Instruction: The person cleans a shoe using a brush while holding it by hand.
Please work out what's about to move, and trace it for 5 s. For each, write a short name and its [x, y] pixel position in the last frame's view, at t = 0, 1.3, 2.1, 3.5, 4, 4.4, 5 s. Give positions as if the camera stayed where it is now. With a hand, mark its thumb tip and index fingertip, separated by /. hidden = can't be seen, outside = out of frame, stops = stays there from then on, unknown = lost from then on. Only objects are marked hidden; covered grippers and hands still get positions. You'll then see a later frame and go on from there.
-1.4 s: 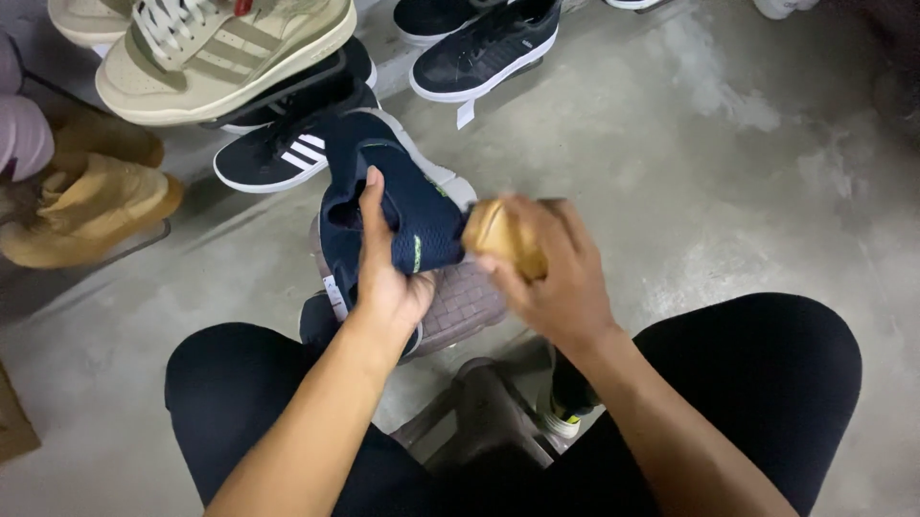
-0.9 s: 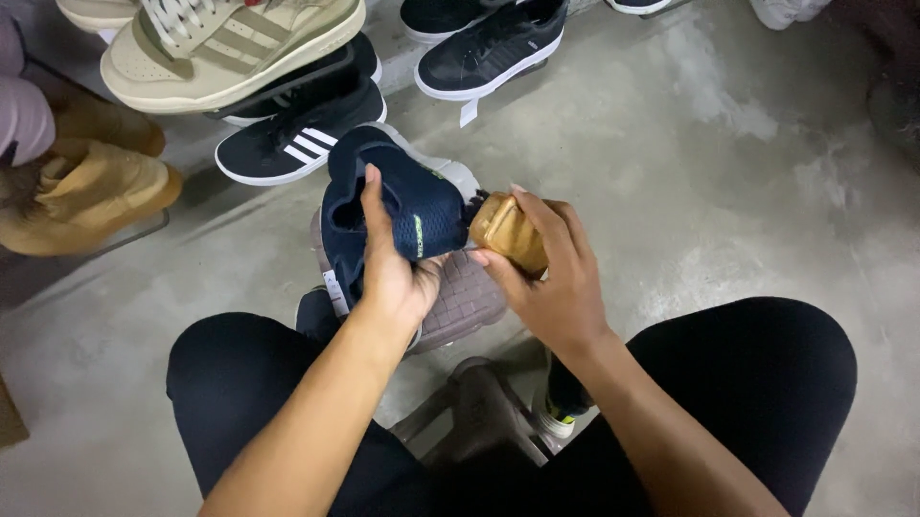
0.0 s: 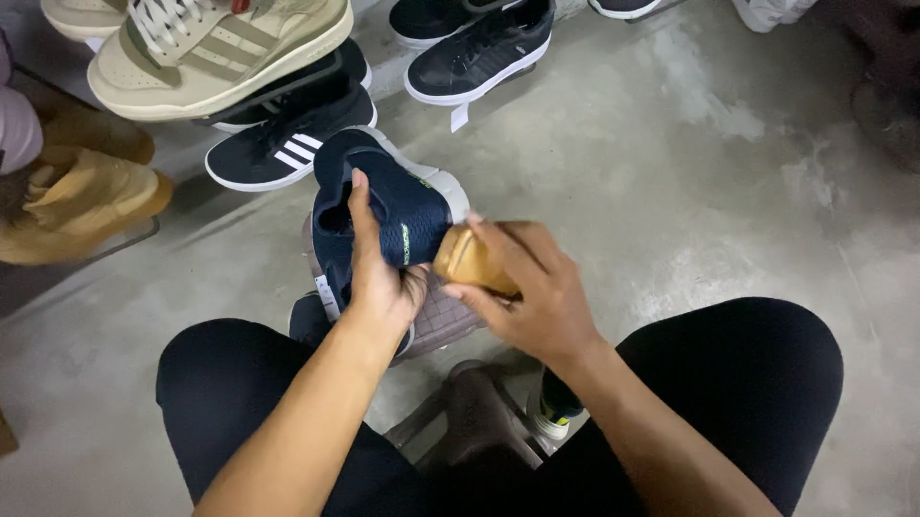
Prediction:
wooden shoe brush: [476, 261] [487, 257] [490, 255] [496, 247] [491, 251] [493, 252] [480, 262]
left hand: [361, 155]/[396, 192] [354, 159]/[389, 184] [365, 149]/[397, 182] [377, 153]/[401, 188] [373, 155]/[403, 182] [378, 153]/[404, 186] [382, 151]/[407, 179]
right hand: [448, 281]/[472, 215] [458, 269]/[479, 208] [463, 267]/[482, 205] [469, 260]/[488, 199] [461, 265]/[479, 206] [464, 267]/[483, 206] [453, 274]/[466, 214]

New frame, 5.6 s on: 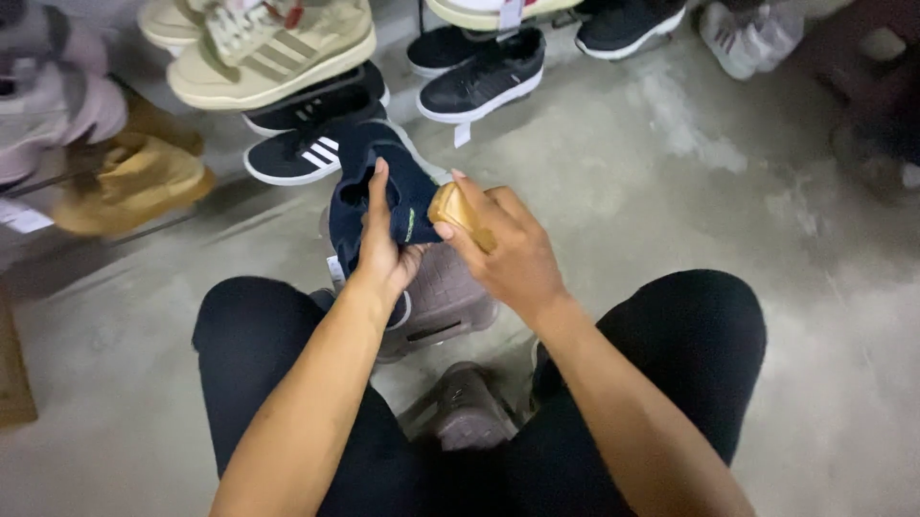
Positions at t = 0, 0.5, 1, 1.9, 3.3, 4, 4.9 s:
navy slip-on shoe: [392, 184] [385, 200] [408, 188] [422, 180] [417, 128] [423, 133] [438, 124]
wooden shoe brush: [460, 217] [488, 236] [514, 229] [517, 241] [511, 199] [515, 186] [493, 220]
left hand: [391, 150]/[408, 184] [386, 162]/[377, 182] [412, 161]/[386, 194] [419, 144]/[393, 190] [426, 123]/[403, 138] [442, 130]/[411, 142] [463, 160]/[434, 151]
right hand: [442, 223]/[453, 175] [477, 230]/[474, 189] [510, 228]/[513, 184] [504, 245]/[510, 194] [495, 213]/[514, 161] [496, 195]/[520, 146] [469, 244]/[483, 183]

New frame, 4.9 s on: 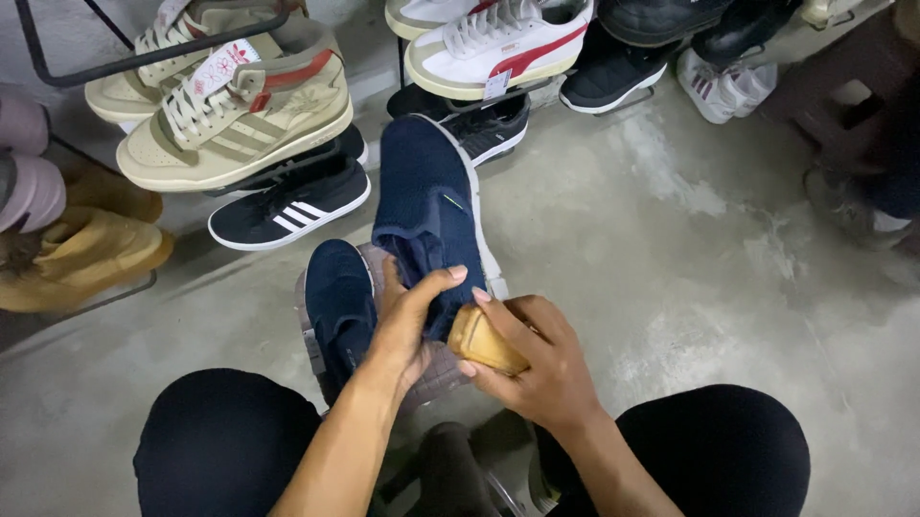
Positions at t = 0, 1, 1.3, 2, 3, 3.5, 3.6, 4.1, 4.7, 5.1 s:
navy slip-on shoe: [430, 223] [386, 239] [389, 241] [386, 237] [389, 242] [391, 240] [386, 236] [382, 222] [417, 223] [419, 271]
wooden shoe brush: [489, 340] [503, 307] [493, 315] [492, 314] [486, 332] [470, 341] [489, 313] [491, 297] [515, 326] [535, 375]
left hand: [457, 272]/[424, 244] [451, 239]/[376, 261] [446, 249]/[377, 266] [426, 258]/[384, 258] [426, 256]/[383, 255] [426, 254]/[387, 258] [422, 252]/[381, 251] [419, 238]/[379, 242] [474, 230]/[407, 238] [475, 280]/[411, 279]
right hand: [461, 365]/[478, 298] [476, 317]/[509, 273] [467, 333]/[497, 279] [470, 333]/[492, 270] [455, 359]/[483, 293] [436, 370]/[471, 298] [458, 332]/[493, 274] [460, 313]/[496, 264] [484, 338]/[516, 289] [507, 383]/[539, 339]

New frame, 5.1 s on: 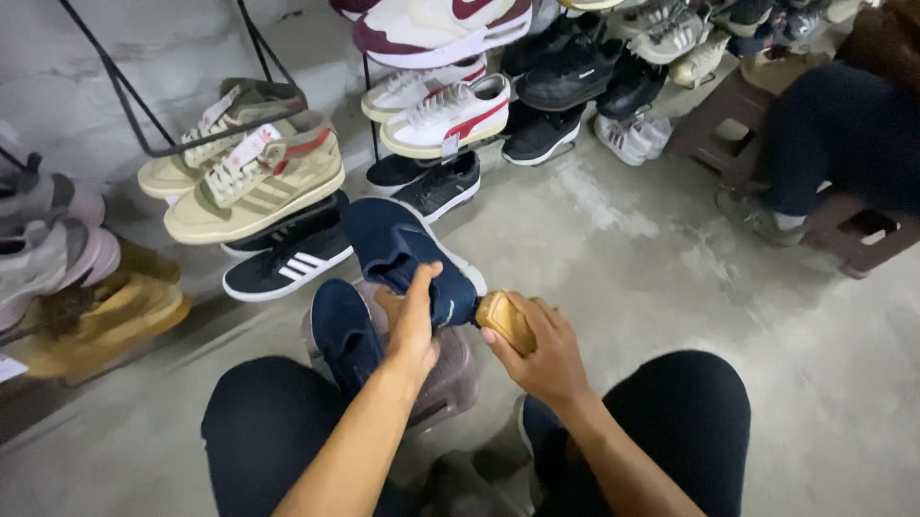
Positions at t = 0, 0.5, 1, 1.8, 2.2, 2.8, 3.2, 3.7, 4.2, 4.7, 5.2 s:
navy slip-on shoe: [411, 261] [387, 255] [370, 254] [373, 266] [365, 264] [355, 258] [357, 254] [386, 255] [400, 275] [402, 270] [379, 260]
wooden shoe brush: [505, 322] [474, 304] [451, 306] [440, 314] [438, 315] [455, 291] [465, 283] [462, 309] [458, 317] [469, 290] [458, 292]
left hand: [451, 253]/[405, 277] [432, 248]/[384, 271] [398, 258]/[370, 272] [407, 246]/[363, 281] [403, 250]/[355, 284] [406, 249]/[352, 279] [409, 249]/[349, 277] [416, 258]/[379, 267] [417, 287]/[388, 283] [431, 279]/[396, 284] [428, 275]/[375, 282]
right hand: [486, 333]/[502, 293] [454, 313]/[469, 272] [431, 324]/[445, 281] [421, 332]/[434, 287] [413, 333]/[432, 286] [435, 298]/[457, 267] [447, 292]/[468, 261] [444, 328]/[448, 284] [442, 334]/[440, 291] [455, 300]/[460, 267] [441, 299]/[450, 270]

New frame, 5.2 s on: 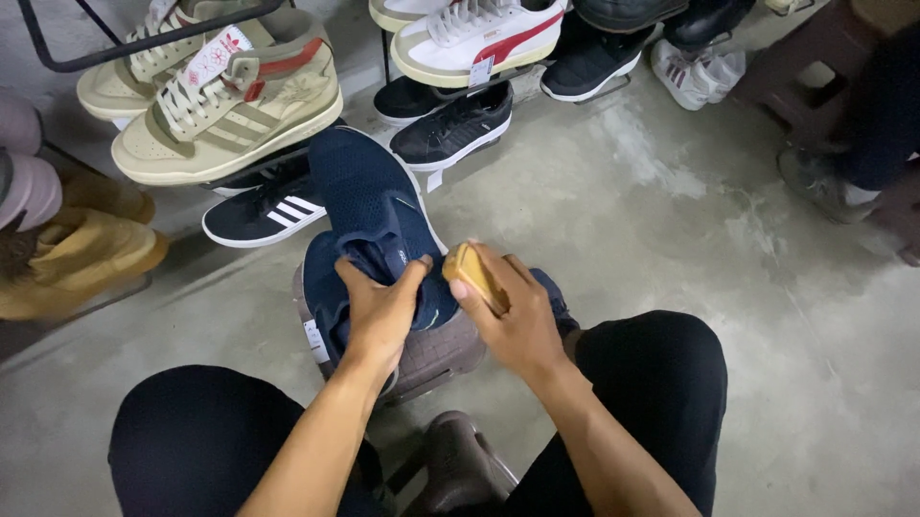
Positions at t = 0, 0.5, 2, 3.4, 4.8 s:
navy slip-on shoe: [377, 225] [371, 220] [374, 217] [365, 217] [407, 222]
wooden shoe brush: [474, 279] [465, 297] [455, 306] [471, 280] [487, 276]
left hand: [438, 253]/[371, 248] [434, 246]/[367, 244] [419, 227]/[364, 240] [408, 215]/[361, 229] [440, 253]/[396, 231]
right hand: [451, 288]/[467, 249] [434, 309]/[451, 260] [432, 321]/[451, 265] [445, 289]/[470, 245] [465, 284]/[479, 235]

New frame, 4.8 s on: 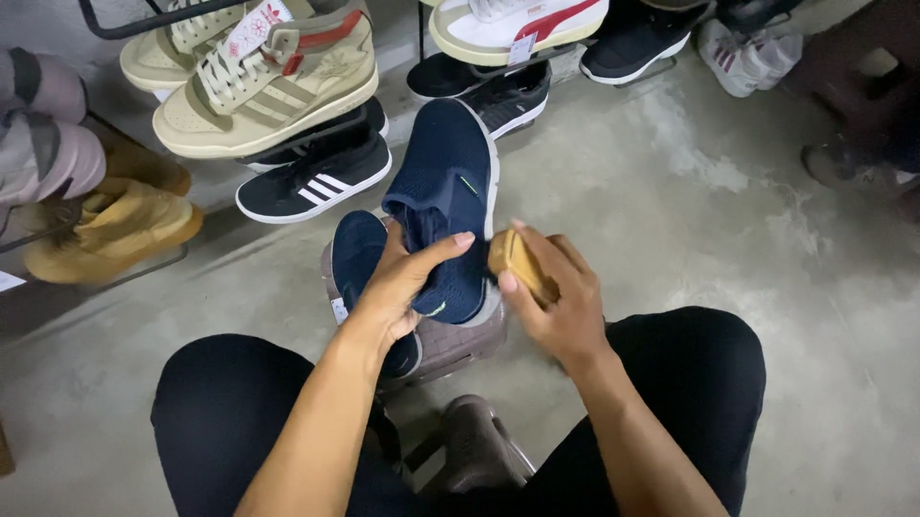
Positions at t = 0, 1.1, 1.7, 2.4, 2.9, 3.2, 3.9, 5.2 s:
navy slip-on shoe: [443, 208] [443, 219] [414, 217] [389, 213] [384, 214] [382, 212] [393, 210] [386, 205]
wooden shoe brush: [522, 267] [510, 291] [517, 258] [500, 261] [499, 263] [496, 266] [484, 281] [485, 279]
left hand: [477, 242]/[430, 217] [466, 246]/[439, 225] [456, 218]/[411, 231] [436, 209]/[385, 225] [439, 206]/[374, 225] [441, 201]/[373, 225] [441, 207]/[375, 229] [442, 201]/[363, 232]
right hand: [499, 274]/[516, 224] [483, 304]/[496, 250] [494, 261]/[522, 222] [476, 266]/[504, 227] [475, 269]/[503, 229] [470, 273]/[497, 232] [460, 294]/[478, 243] [459, 292]/[482, 241]

